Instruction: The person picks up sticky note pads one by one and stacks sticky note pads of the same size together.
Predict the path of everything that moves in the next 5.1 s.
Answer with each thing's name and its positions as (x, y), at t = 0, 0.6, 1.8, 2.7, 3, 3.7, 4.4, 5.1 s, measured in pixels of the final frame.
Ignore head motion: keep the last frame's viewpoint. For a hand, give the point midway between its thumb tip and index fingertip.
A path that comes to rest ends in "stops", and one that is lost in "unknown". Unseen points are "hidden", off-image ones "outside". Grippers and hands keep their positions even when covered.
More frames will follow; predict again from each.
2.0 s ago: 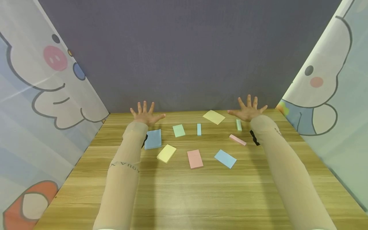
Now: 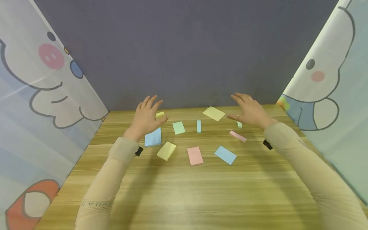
pink rectangular sticky note pad: (195, 156) (195, 156) (195, 156) (195, 155) (196, 155) (196, 154) (197, 151) (197, 148)
left hand: (163, 109) (169, 136) (187, 161) (190, 164) (190, 163) (193, 159) (194, 156) (194, 151)
right hand: (231, 105) (228, 131) (212, 152) (198, 159) (198, 159) (199, 158) (199, 156) (200, 151)

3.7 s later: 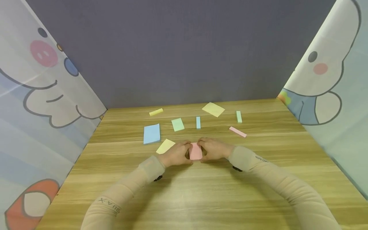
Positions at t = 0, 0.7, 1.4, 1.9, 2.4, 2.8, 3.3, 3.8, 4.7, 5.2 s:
left hand: (193, 157) (193, 154) (194, 149) stops
right hand: (198, 155) (198, 153) (199, 149) (199, 148) (198, 148) (198, 148) (199, 148) (200, 147) (218, 150) (224, 156)

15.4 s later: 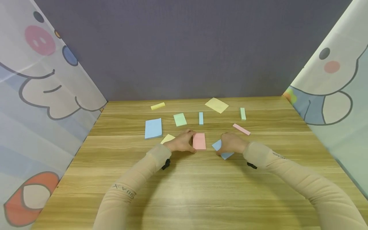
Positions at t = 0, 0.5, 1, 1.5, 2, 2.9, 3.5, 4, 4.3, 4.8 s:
blue rectangular sticky note pad: (223, 149) (223, 148) (224, 148) (224, 148) (223, 146) (218, 141) (215, 140) (211, 139) (209, 140) (205, 140)
right hand: (221, 152) (222, 152) (222, 152) (221, 152) (221, 148) (216, 143) (212, 141) (206, 142) (204, 142) (203, 142)

